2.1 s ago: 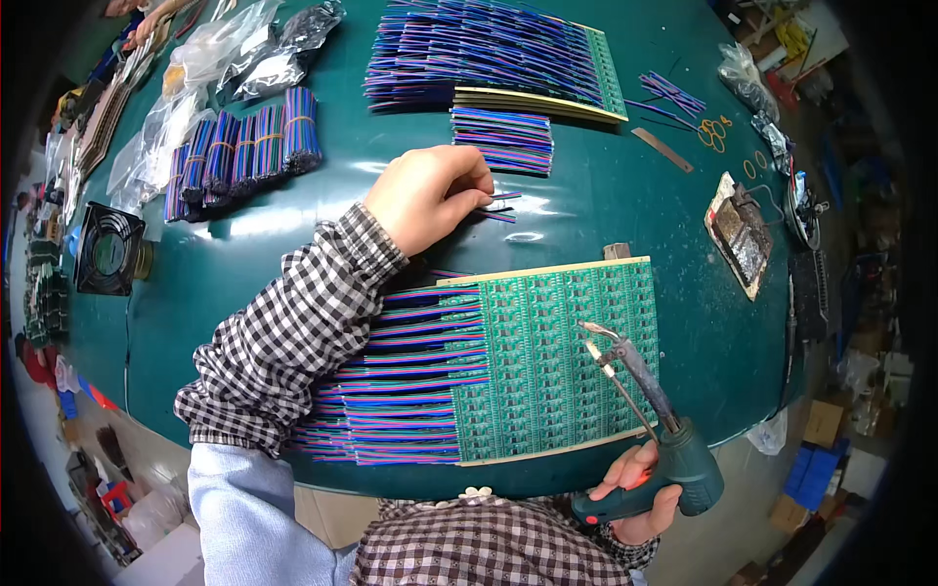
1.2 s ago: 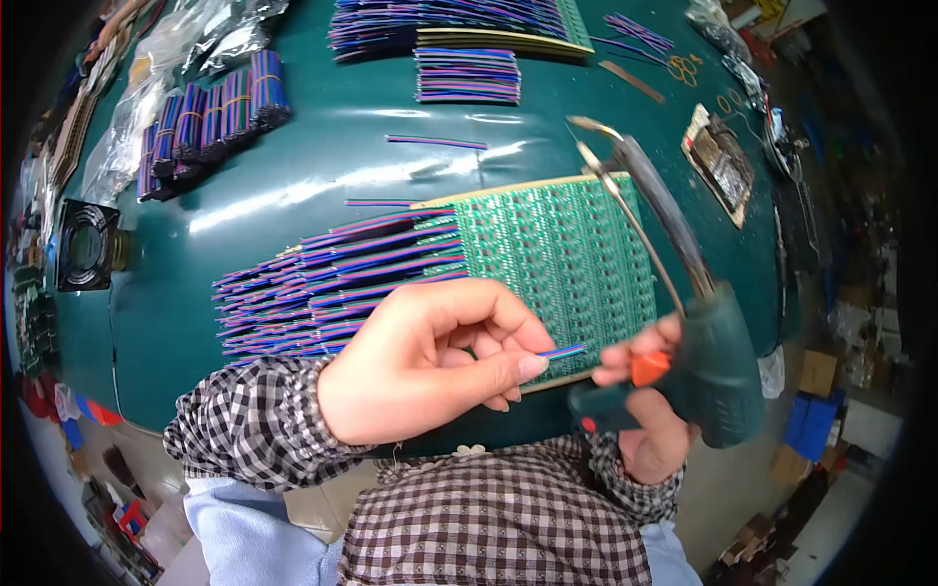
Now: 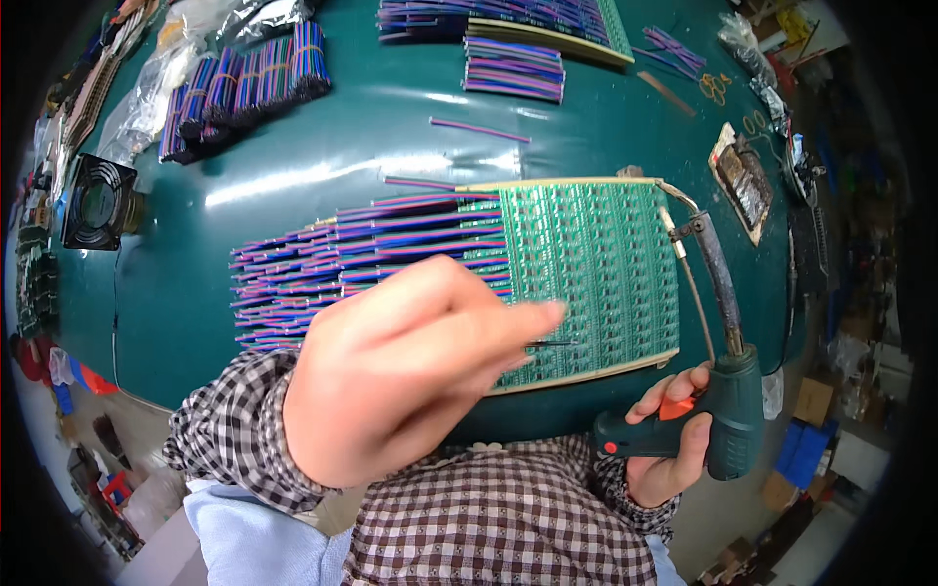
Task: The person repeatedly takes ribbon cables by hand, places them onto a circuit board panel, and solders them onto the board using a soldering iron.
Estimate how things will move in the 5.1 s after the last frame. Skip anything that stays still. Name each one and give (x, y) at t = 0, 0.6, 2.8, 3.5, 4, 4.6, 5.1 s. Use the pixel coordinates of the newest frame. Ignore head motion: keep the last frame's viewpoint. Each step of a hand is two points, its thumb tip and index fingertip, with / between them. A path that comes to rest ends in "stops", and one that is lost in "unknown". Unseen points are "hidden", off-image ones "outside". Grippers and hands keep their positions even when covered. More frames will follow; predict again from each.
green soldering gun: (736, 366) (697, 392) (647, 422) (651, 421) (644, 421) stops
multicolored ribbon cable: (539, 344) (484, 328) hidden hidden hidden hidden hidden
left hand: (493, 350)/(543, 322) (494, 339)/(508, 318) (467, 350)/(500, 310) stops
right hand: (704, 416)/(696, 366) (673, 443)/(659, 395) (626, 478)/(616, 423) (628, 479)/(614, 429) (624, 478)/(609, 431) (629, 480)/(616, 430) (624, 481)/(610, 436)

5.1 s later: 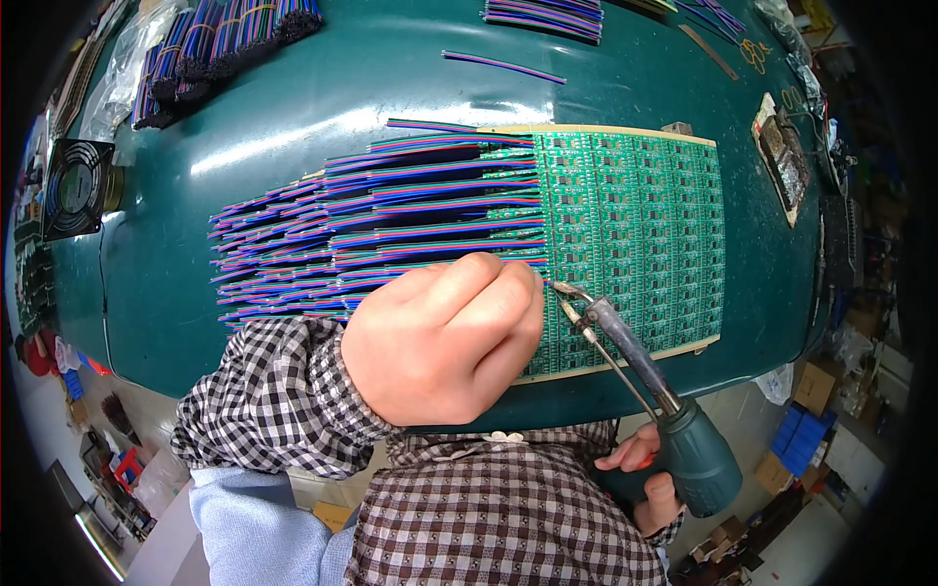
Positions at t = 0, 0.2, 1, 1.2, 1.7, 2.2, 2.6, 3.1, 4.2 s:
green soldering gun: (677, 415) (686, 420) (740, 364) (750, 365) (733, 381) (724, 402) (721, 402) (703, 421) (683, 421)
multicolored ribbon cable: (506, 64) (506, 64) (519, 72) (532, 86) (501, 292) (550, 299) (544, 296) hidden hidden
left hand: (496, 328)/(531, 284) (495, 329)/(531, 286) (518, 78)/(531, 65) (512, 74)/(509, 63) (497, 316)/(542, 287) (490, 336)/(544, 291) (490, 327)/(533, 291) (497, 338)/(526, 296) (491, 337)/(531, 296)
right hand: (656, 481)/(639, 424) (660, 485)/(640, 426) (743, 423)/(696, 380) (751, 421)/(709, 378) (732, 447)/(689, 391) (716, 465)/(679, 408) (712, 470)/(678, 408) (686, 488)/(656, 434) (661, 489)/(650, 423)

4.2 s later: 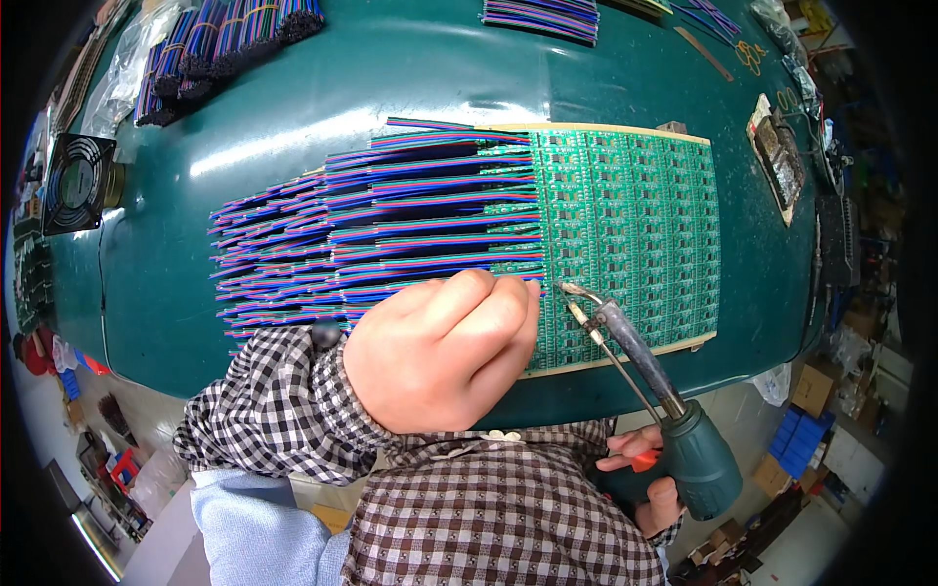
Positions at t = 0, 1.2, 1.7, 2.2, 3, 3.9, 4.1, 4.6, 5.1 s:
green soldering gun: (682, 419) (680, 420) (676, 421) (679, 424) (676, 423) (694, 419) (728, 391) (749, 369) (747, 362)
multicolored ribbon cable: hidden hidden hidden hidden hidden hidden hidden (563, 52) (564, 23)
left hand: (490, 334)/(529, 292) (489, 335)/(529, 292) (483, 342)/(528, 289) (485, 340)/(529, 292) (481, 341)/(527, 290) (482, 340)/(532, 288) (470, 340)/(533, 291) (541, 48)/(545, 34) (552, 31)/(558, 18)
right hand: (661, 487)/(648, 422) (662, 486)/(645, 424) (658, 488)/(639, 429) (658, 488)/(638, 429) (656, 490)/(637, 431) (678, 485)/(651, 424) (724, 451)/(685, 402) (752, 415)/(712, 379) (751, 411)/(711, 374)

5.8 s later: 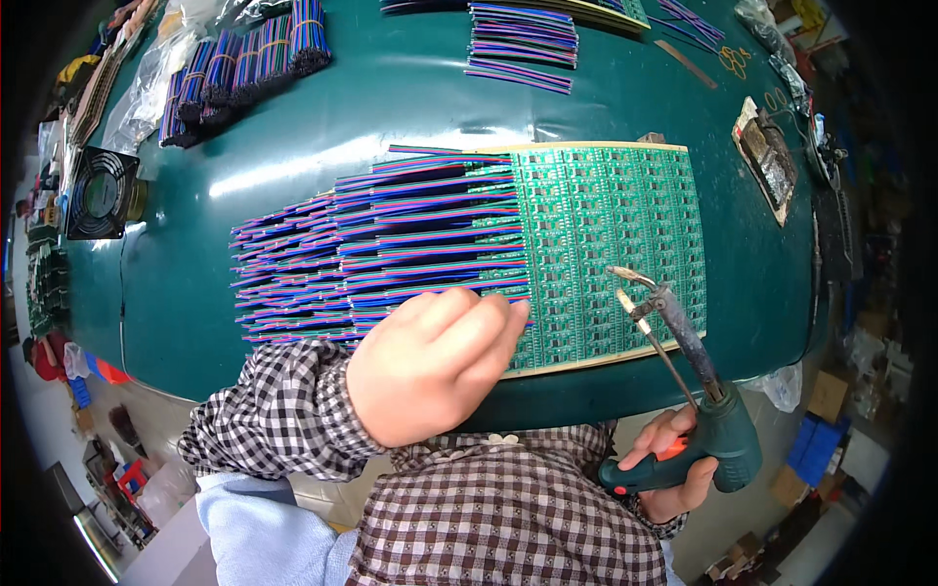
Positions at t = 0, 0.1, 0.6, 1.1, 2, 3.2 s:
green soldering gun: (718, 403) (715, 409) (688, 438) (673, 434) (674, 434) hidden
right hand: (719, 468)/(678, 414) (712, 476)/(670, 420) (667, 500)/(640, 448) (651, 496)/(630, 455) (646, 497)/(634, 439) unknown

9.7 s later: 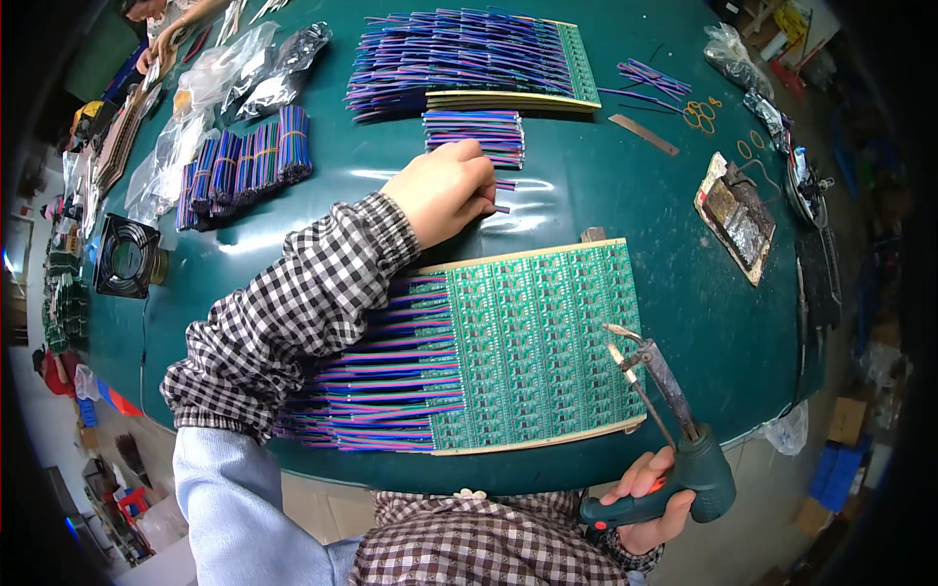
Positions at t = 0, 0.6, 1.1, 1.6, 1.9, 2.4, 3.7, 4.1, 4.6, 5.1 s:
green soldering gun: (696, 442) (674, 466) (647, 494) (617, 517) (606, 511) (600, 509) (612, 516) stops
multicolored ribbon cable: (495, 208) (441, 408) hidden hidden hidden hidden hidden hidden hidden hidden
left hand: (485, 208)/(479, 195) (397, 396)/(436, 383) (440, 448)/(463, 416) (440, 444)/(458, 416) stops
right hand: (697, 491)/(658, 456) (669, 528)/(634, 482) (637, 552)/(610, 504) (584, 580)/(580, 533) (572, 562)/(577, 519) (566, 563)/(571, 519) (575, 569)/(580, 519) (570, 572)/(571, 529) stops

